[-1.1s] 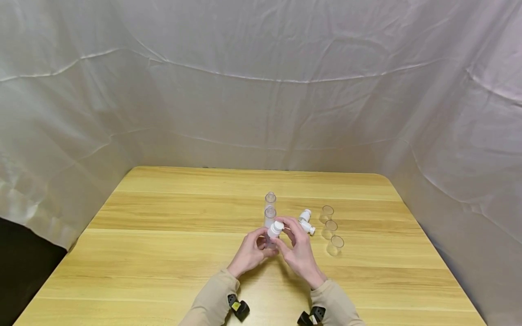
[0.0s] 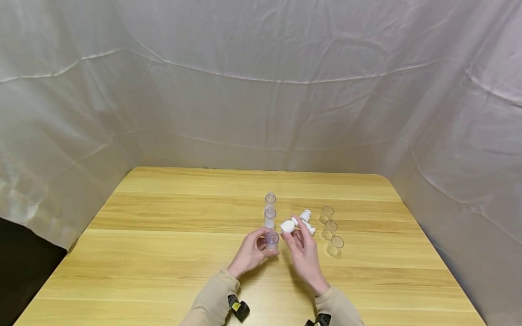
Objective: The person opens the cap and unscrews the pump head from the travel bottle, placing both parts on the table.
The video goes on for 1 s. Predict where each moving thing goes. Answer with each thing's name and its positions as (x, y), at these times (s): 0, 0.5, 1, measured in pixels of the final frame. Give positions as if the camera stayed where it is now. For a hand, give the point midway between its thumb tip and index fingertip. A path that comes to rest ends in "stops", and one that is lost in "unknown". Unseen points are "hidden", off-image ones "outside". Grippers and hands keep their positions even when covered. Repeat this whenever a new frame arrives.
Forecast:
white pump head: (288, 225) (294, 229) (299, 235)
right hand: (290, 225) (296, 228) (298, 235)

